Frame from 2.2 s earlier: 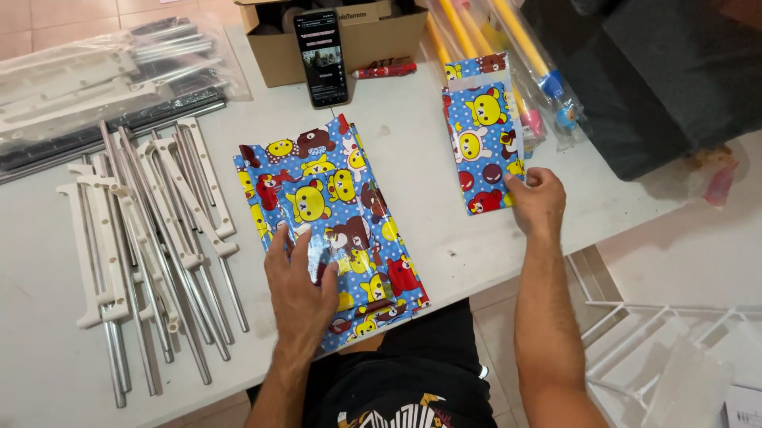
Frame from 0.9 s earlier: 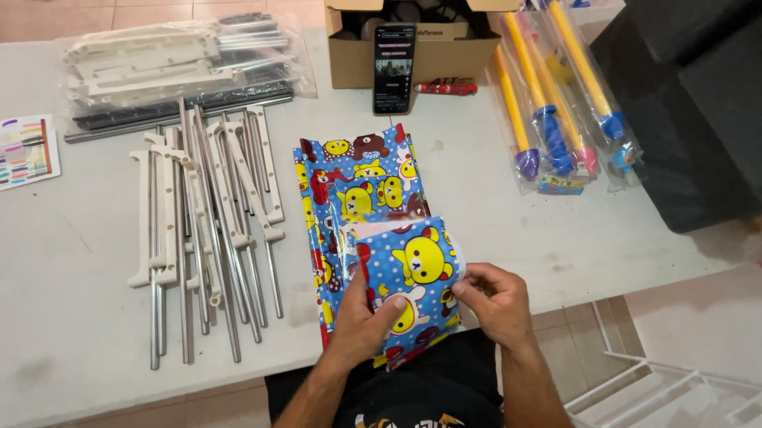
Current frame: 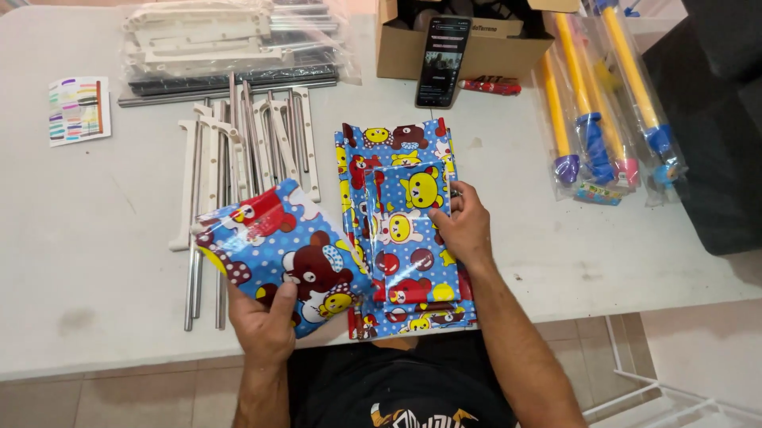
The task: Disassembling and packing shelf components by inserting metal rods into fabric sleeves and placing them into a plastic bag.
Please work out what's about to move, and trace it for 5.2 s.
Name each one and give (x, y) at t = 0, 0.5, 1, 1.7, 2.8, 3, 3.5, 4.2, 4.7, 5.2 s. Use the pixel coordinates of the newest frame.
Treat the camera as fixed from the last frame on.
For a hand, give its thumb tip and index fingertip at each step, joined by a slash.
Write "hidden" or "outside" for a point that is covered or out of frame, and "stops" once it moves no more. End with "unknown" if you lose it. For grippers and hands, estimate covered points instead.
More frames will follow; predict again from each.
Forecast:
small blue cartoon fabric sleeve: (412, 235) (447, 223) (441, 266) (420, 286) (421, 234) (421, 234) (421, 234) hidden hidden hidden
small blue cartoon fabric sleeve: hidden hidden hidden hidden (323, 327) (402, 345) (492, 346) (418, 217) stops
small blue cartoon fabric sleeve: (286, 259) (315, 251) (375, 296) (368, 335) hidden hidden (388, 359) (347, 287) (424, 285) (401, 291)
left hand: (291, 284)/(259, 249) (307, 281)/(279, 244) (345, 290)/(373, 280) (341, 300)/(381, 314) (281, 333)/(278, 284) (360, 320)/(378, 281) (356, 310)/(365, 278) (326, 302)/(283, 252) (391, 311)/(350, 248) (371, 318)/(322, 255)
right hand: (429, 206)/(448, 189) (463, 223)/(470, 186) (468, 254)/(473, 209) (454, 273)/(451, 240) (431, 228)/(451, 190) (422, 290)/(429, 246) (529, 266)/(506, 244) (431, 209)/(427, 199) (437, 288)/(435, 252) (415, 273)/(415, 251)

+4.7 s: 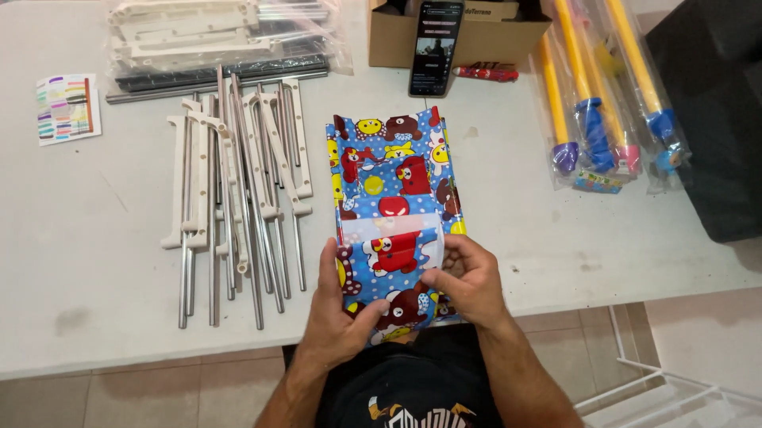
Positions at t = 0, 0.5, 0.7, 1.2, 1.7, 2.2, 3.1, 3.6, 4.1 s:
small blue cartoon fabric sleeve: (389, 279) (365, 286) (374, 278) (385, 219) (385, 219) hidden hidden hidden hidden
small blue cartoon fabric sleeve: hidden hidden (308, 291) (357, 311) (430, 309) (407, 228) (404, 216) (401, 210) (398, 210)
left hand: (382, 304)/(340, 241) (362, 310)/(312, 247) (333, 311)/(294, 258) (334, 347)/(293, 284) (425, 345)/(450, 308) (387, 292)/(362, 264) (380, 271)/(382, 250) (411, 298)/(403, 250) (404, 282)/(409, 260)
right hand: (429, 280)/(429, 243) (407, 265)/(408, 242) (415, 247)/(419, 227) (425, 203)/(439, 176) (447, 258)/(455, 203) (419, 184)/(446, 143) (461, 253)/(460, 231) (443, 275)/(447, 271) (433, 284)/(432, 262)

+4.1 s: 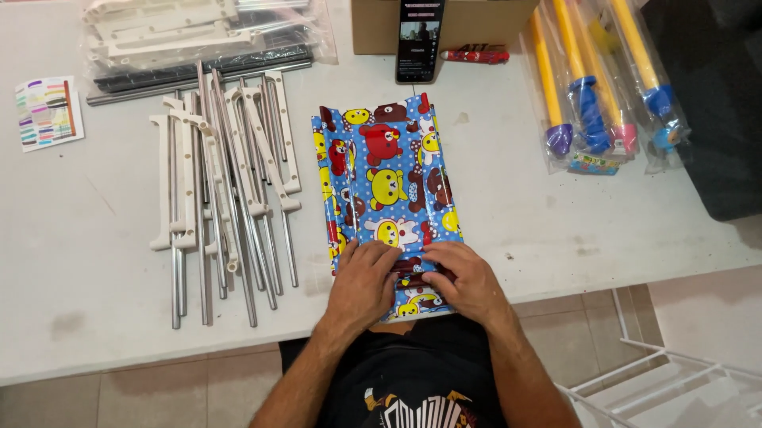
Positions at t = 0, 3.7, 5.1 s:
small blue cartoon fabric sleeve: (391, 202) (372, 197) (372, 197)
cracker: hidden (723, 231) (678, 245)
left hand: (396, 276)/(400, 253) (347, 303)/(333, 258) (385, 300)/(366, 257)
right hand: (425, 277)/(423, 254) outside (672, 243)/(691, 240)

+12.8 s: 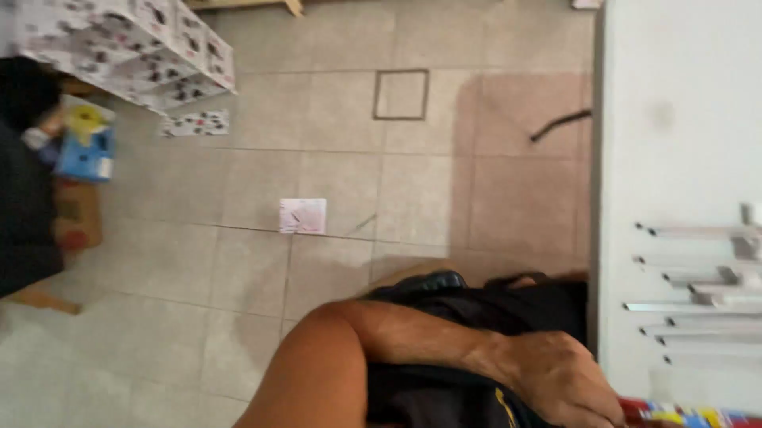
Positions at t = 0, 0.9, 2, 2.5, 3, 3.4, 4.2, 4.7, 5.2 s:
left hand: (609, 419)/(622, 419) outside unknown

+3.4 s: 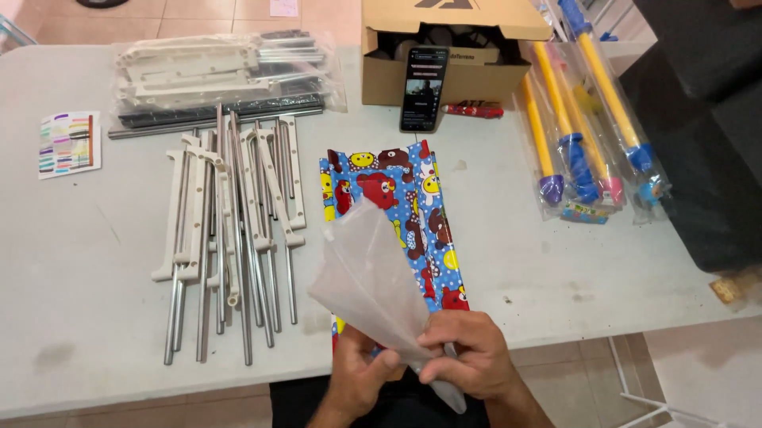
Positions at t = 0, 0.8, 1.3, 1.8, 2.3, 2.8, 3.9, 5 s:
translucent plastic zip bag: (375, 285) (422, 298) (413, 304) (402, 293) (421, 292) (419, 293) (551, 328) (559, 224)
left hand: (395, 352)/(395, 318) (409, 359)/(417, 312) (405, 364)/(399, 308) (376, 343)/(394, 315) (352, 314)/(354, 285) (351, 313)/(337, 277) (448, 363)/(462, 334) (472, 363)/(481, 344)
right hand: (421, 379)/(419, 343) (411, 348)/(418, 329) (413, 334)/(408, 339) (400, 321)/(416, 327) (503, 278)/(518, 267) (489, 302)/(506, 273) (616, 284)/(606, 272) (648, 230)/(672, 211)

